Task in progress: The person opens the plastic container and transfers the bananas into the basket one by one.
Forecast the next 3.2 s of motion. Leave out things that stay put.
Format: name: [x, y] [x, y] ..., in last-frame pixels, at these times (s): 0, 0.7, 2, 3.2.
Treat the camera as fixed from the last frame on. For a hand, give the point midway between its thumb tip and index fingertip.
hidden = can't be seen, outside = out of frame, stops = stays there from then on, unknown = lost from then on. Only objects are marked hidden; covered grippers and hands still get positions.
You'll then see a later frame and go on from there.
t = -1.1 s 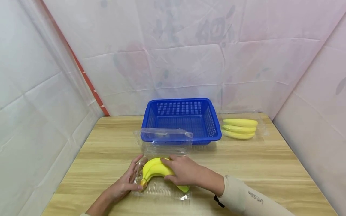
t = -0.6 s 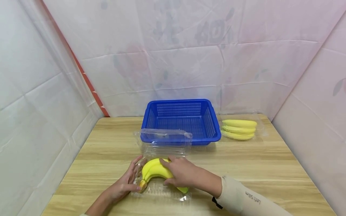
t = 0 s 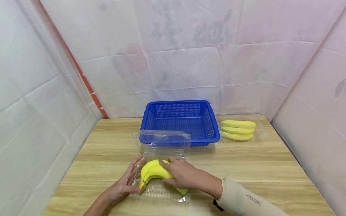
yellow banana bunch: [162, 170] [161, 170] [163, 162] [178, 130]
right hand: [163, 173] [163, 171] [167, 162] [185, 131]

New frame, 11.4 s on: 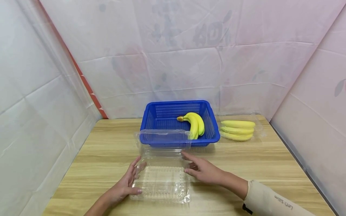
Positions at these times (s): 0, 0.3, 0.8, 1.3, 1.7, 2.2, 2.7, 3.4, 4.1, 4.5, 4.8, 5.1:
clear plastic clamshell container: [163, 167] [161, 167] [155, 167] [143, 167] [130, 166] [116, 164] [116, 160] [115, 157] [116, 156] [118, 152] [118, 149] [119, 146]
left hand: [143, 174] [143, 172] [138, 170] [128, 167] [116, 165] [100, 164] [95, 161] [93, 158] [96, 161] [94, 158] [95, 157] [97, 153]
right hand: [186, 162] [184, 162] [178, 163] [166, 163] [154, 163] [138, 161] [134, 157] [134, 155] [134, 158] [135, 154] [137, 150] [140, 151]

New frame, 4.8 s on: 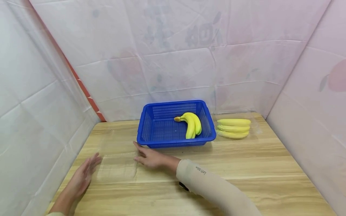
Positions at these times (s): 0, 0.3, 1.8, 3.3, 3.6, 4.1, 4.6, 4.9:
clear plastic clamshell container: [116, 150] [117, 147] [114, 142] stops
left hand: [93, 159] [95, 155] [84, 153] [161, 165] [164, 164] [164, 161] [169, 161] [190, 157]
right hand: [135, 150] [138, 152] [142, 163] [225, 145] [233, 139] [249, 119] [252, 115] [252, 116]

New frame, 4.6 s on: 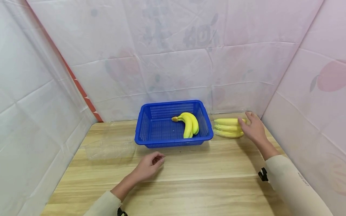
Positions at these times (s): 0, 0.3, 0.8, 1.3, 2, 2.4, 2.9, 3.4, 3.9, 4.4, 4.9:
clear plastic clamshell container: [233, 126] [233, 126] [232, 126] [233, 127] [233, 128] [234, 132] [236, 137] [237, 143] [236, 152] [230, 156] [221, 159]
yellow banana bunch: [230, 128] [230, 128] [230, 128] [230, 128] [231, 131] [233, 136] [235, 141] [237, 148] [237, 157] [231, 162] [220, 164]
left hand: [168, 161] [188, 157] [217, 142] [225, 138] [224, 140] [223, 140] [225, 145] [225, 146] [228, 160] [220, 164] [209, 167]
right hand: [248, 115] [248, 116] [248, 116] [248, 118] [249, 120] [251, 124] [255, 131] [257, 136] [256, 144] [250, 147] [242, 151]

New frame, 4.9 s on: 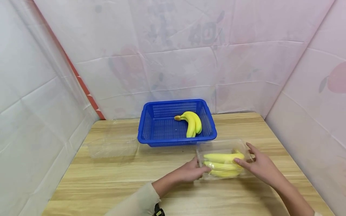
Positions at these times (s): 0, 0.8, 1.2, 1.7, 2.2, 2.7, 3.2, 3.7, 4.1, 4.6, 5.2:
left hand: [212, 167] [205, 169] [203, 155] [216, 161] [225, 165] [225, 163] [228, 164] [229, 163] [231, 163] stops
right hand: [246, 152] [245, 155] [246, 159] stops

